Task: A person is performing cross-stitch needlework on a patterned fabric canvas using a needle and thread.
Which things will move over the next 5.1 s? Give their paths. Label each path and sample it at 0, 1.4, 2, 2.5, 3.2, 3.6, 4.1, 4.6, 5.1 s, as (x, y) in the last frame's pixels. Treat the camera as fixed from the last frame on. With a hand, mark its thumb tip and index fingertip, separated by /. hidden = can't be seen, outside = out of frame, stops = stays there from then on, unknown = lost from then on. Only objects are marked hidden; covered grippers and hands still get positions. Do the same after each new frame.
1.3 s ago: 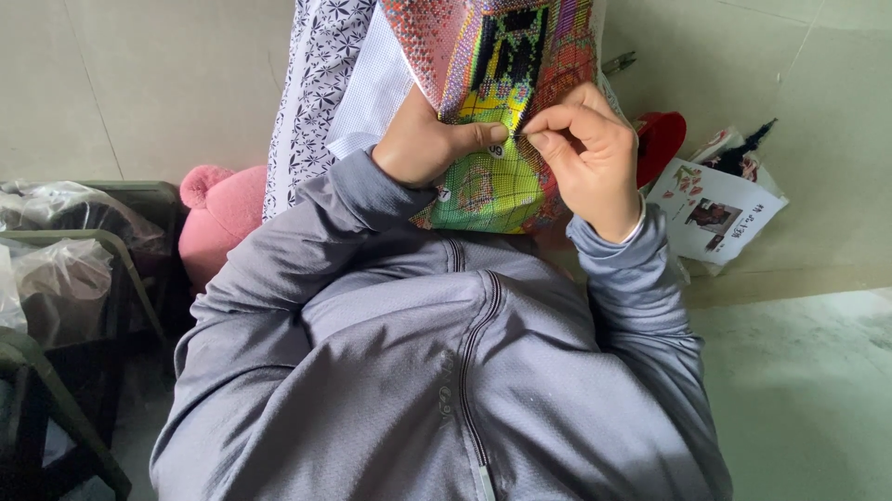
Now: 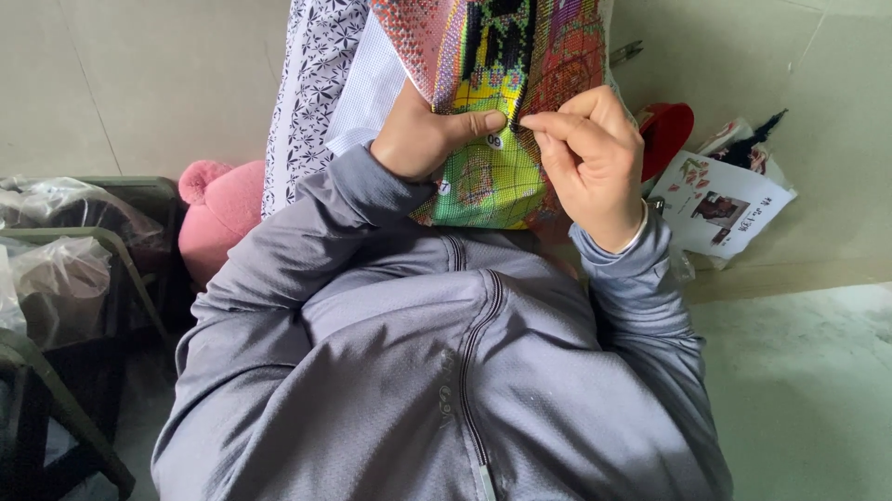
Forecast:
needle with dark thread: (517, 122) (493, 129) (549, 125) (517, 121) (517, 124) (516, 123) (521, 124) (522, 127) (491, 125)
left hand: (500, 124)/(489, 55) (507, 130)/(492, 57) (495, 122)/(486, 62) (498, 126)/(491, 62) (498, 127)/(490, 67) (496, 126)/(489, 66) (497, 128)/(494, 72) (499, 128)/(491, 73) (497, 132)/(484, 60)
right hand: (541, 130)/(528, 120) (514, 125)/(510, 111) (565, 126)/(562, 117) (540, 132)/(527, 119) (543, 136)/(529, 122) (545, 136)/(529, 120) (539, 124)/(532, 119) (533, 123)/(530, 122) (512, 127)/(498, 117)

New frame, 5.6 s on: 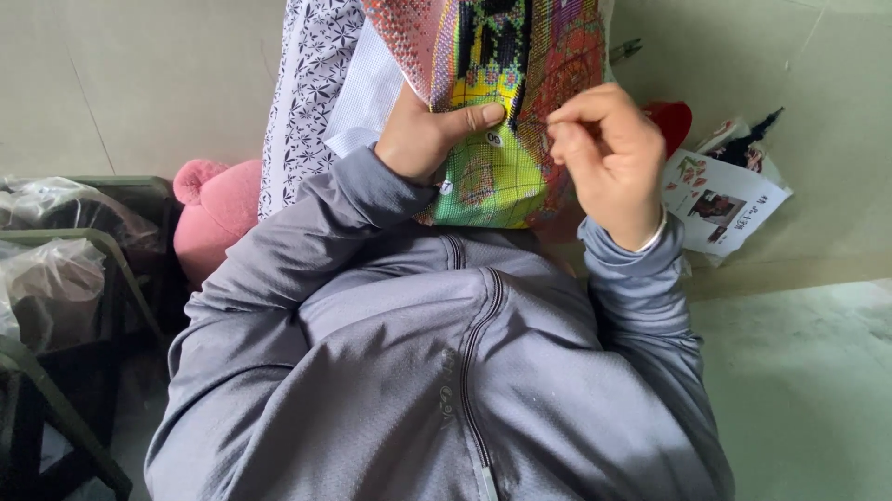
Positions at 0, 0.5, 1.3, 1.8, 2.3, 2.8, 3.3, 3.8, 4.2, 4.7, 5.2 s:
needle with dark thread: (546, 122) (518, 120) (521, 126) (517, 127) (497, 129) (494, 123) (575, 120) (532, 127) (520, 118) stops
right hand: (563, 129)/(558, 119) (542, 131)/(528, 116) (539, 125)/(530, 122) (538, 130)/(528, 126) (522, 128)/(509, 116) (501, 126)/(497, 125) (611, 108)/(617, 100) (548, 133)/(543, 122) (543, 133)/(529, 114) (542, 132)/(529, 119) (537, 124)/(532, 117)

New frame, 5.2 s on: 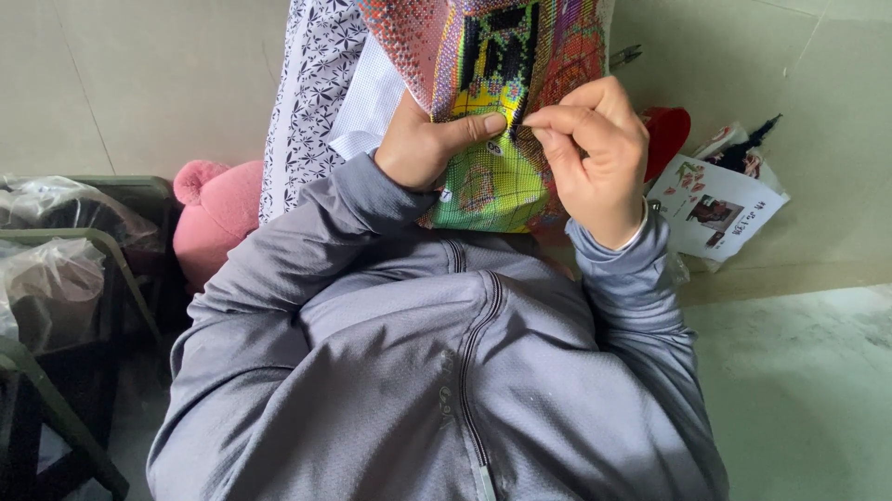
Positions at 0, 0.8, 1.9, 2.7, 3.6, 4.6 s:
needle with dark thread: (521, 125) (521, 127) (540, 134) (519, 120) stops
right hand: (538, 126)/(533, 120) (532, 128)/(531, 123) (566, 122)/(568, 118) (545, 134)/(530, 118) (535, 123)/(532, 118) (536, 125)/(530, 124)

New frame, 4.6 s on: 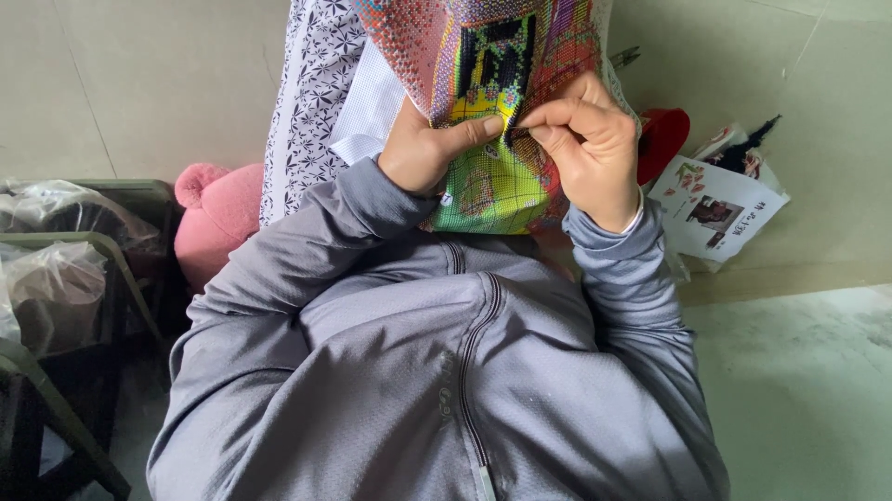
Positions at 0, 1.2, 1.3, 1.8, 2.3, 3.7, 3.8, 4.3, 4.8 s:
colorful cross-stitch canvas: (496, 95) (472, 77) (465, 68) (479, 75) (485, 86) (479, 95) (478, 95) (477, 97) (475, 105)
needle with dark thread: (517, 128) (504, 144) (490, 135) (476, 139) (515, 128) (508, 127) (507, 127) (506, 129) (481, 135)
left hand: (494, 131)/(487, 76) (470, 113)/(471, 72) (456, 98)/(458, 59) (467, 97)/(466, 72) (481, 123)/(480, 77) (486, 131)/(487, 83) (486, 131)/(487, 83) (486, 134)/(487, 87) (489, 140)/(486, 88)
right hand: (532, 126)/(526, 125) (542, 120)/(538, 120) (525, 112)/(522, 110) (495, 129)/(492, 131) (526, 128)/(525, 121) (526, 125)/(517, 122) (525, 126)/(516, 123) (518, 131)/(518, 123) (493, 139)/(487, 136)

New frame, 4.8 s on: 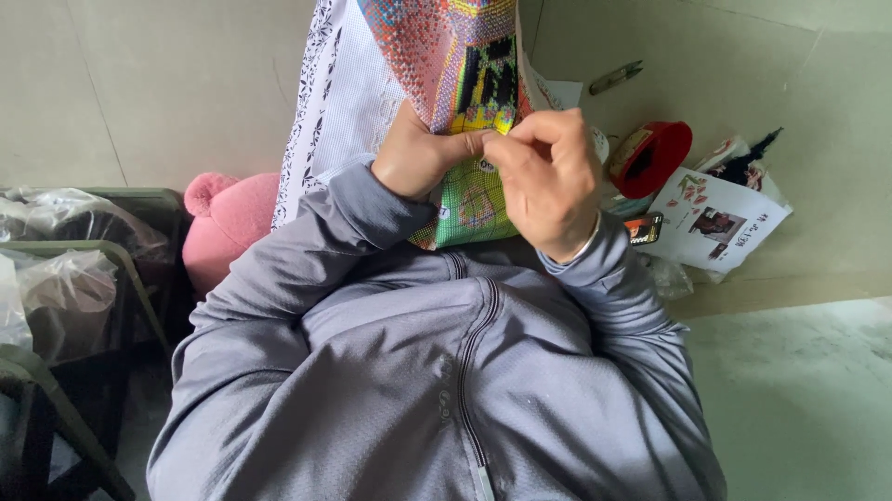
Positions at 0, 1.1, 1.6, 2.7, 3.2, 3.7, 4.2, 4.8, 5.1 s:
needle with dark thread: (484, 141) (515, 134) (515, 137) (502, 143) (521, 147) (520, 134) (514, 135) stops
right hand: (495, 144)/(489, 141) (542, 152)/(527, 132) (535, 142)/(527, 133) (511, 149)/(513, 130) (556, 130)/(560, 133) (541, 143)/(532, 129) (542, 151)/(525, 134) (530, 138)/(523, 135) (521, 139)/(526, 131)

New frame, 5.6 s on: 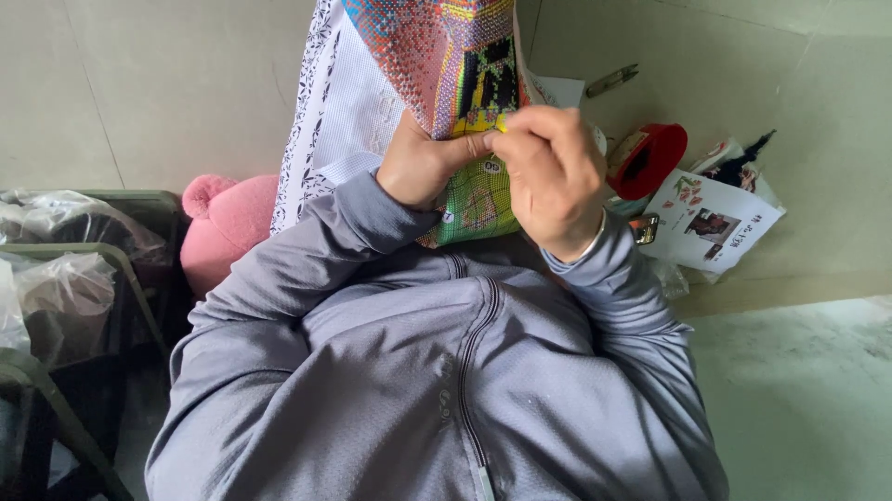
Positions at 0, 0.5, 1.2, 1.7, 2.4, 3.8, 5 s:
needle with dark thread: (491, 139) (535, 147) (549, 135) (516, 131) (514, 132) (500, 129) (517, 130)
right hand: (500, 137)/(498, 135) (562, 130)/(568, 128) (557, 136)/(563, 129) (543, 148)/(527, 126) (540, 140)/(528, 127) (502, 136)/(509, 132) (544, 142)/(530, 125)

